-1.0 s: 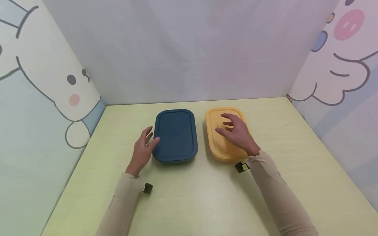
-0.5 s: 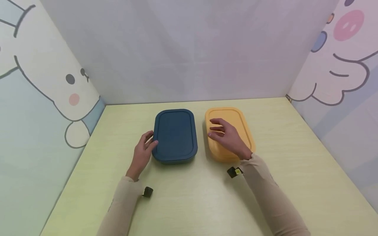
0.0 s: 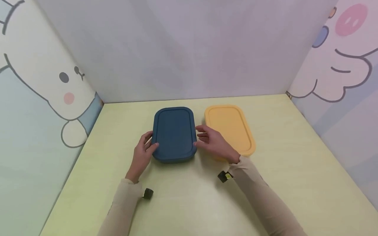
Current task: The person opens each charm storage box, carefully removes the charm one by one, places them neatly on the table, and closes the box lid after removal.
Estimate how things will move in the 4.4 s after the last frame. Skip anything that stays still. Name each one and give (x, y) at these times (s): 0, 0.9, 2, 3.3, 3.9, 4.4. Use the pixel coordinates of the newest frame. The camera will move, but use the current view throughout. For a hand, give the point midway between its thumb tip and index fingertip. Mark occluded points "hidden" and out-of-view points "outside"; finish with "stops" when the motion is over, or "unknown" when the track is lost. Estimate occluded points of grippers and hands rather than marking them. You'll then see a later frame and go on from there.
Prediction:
dark blue box lid: (174, 133) (174, 132) (173, 130) (169, 129) (170, 126) (164, 123)
left hand: (154, 137) (155, 140) (153, 137) (135, 130) (137, 128) (132, 126)
right hand: (194, 136) (190, 142) (191, 141) (191, 130) (196, 125) (197, 128)

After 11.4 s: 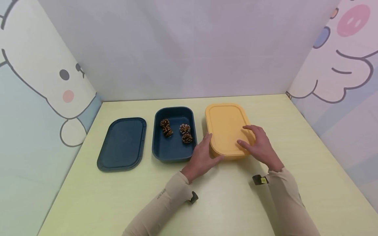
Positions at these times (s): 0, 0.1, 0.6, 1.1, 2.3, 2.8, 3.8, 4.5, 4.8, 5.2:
yellow box lid: (229, 128) (229, 128) (230, 125) (230, 123) (228, 109) (227, 122) (234, 121) (257, 122) (271, 119) (278, 122)
left hand: (219, 145) (219, 145) (216, 139) (211, 133) (198, 121) (198, 123) (176, 126) (145, 141) (150, 146) (152, 148)
right hand: (243, 136) (243, 135) (248, 127) (259, 121) (256, 120) (252, 124) (257, 120) (278, 121) (293, 119) (300, 122)

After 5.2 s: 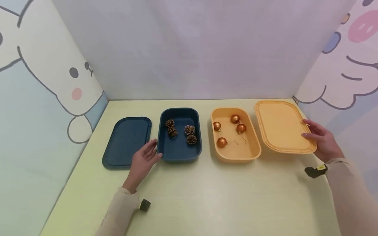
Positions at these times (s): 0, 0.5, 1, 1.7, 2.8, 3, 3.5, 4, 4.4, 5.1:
yellow box lid: (285, 127) (280, 133) (277, 133) stops
right hand: (307, 127) (301, 132) (293, 133) (296, 135) (249, 107) (233, 111) (200, 129) (188, 136) (189, 140) (188, 143)

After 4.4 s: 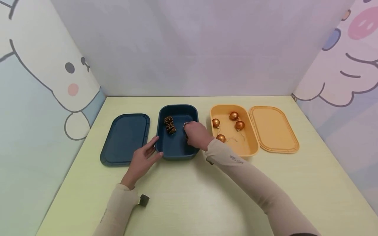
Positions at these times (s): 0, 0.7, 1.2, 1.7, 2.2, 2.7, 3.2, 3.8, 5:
pine cone charm: (188, 138) (187, 137) (185, 134) (184, 137) (183, 145) (177, 165) (174, 171) (174, 170) (176, 169)
right hand: (187, 137) (187, 140) (180, 138) (178, 140) (177, 149) (173, 169) (170, 177) (171, 174) (179, 172)

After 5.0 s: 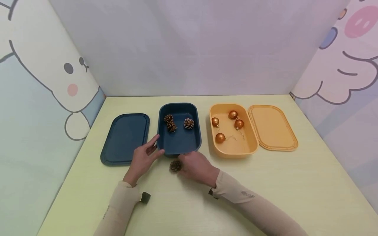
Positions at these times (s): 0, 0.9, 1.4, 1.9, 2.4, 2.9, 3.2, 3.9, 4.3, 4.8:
right hand: (179, 171) (176, 151) (178, 124) (177, 117) (171, 123) (170, 128) (167, 130) (168, 129) (169, 126) (176, 131)

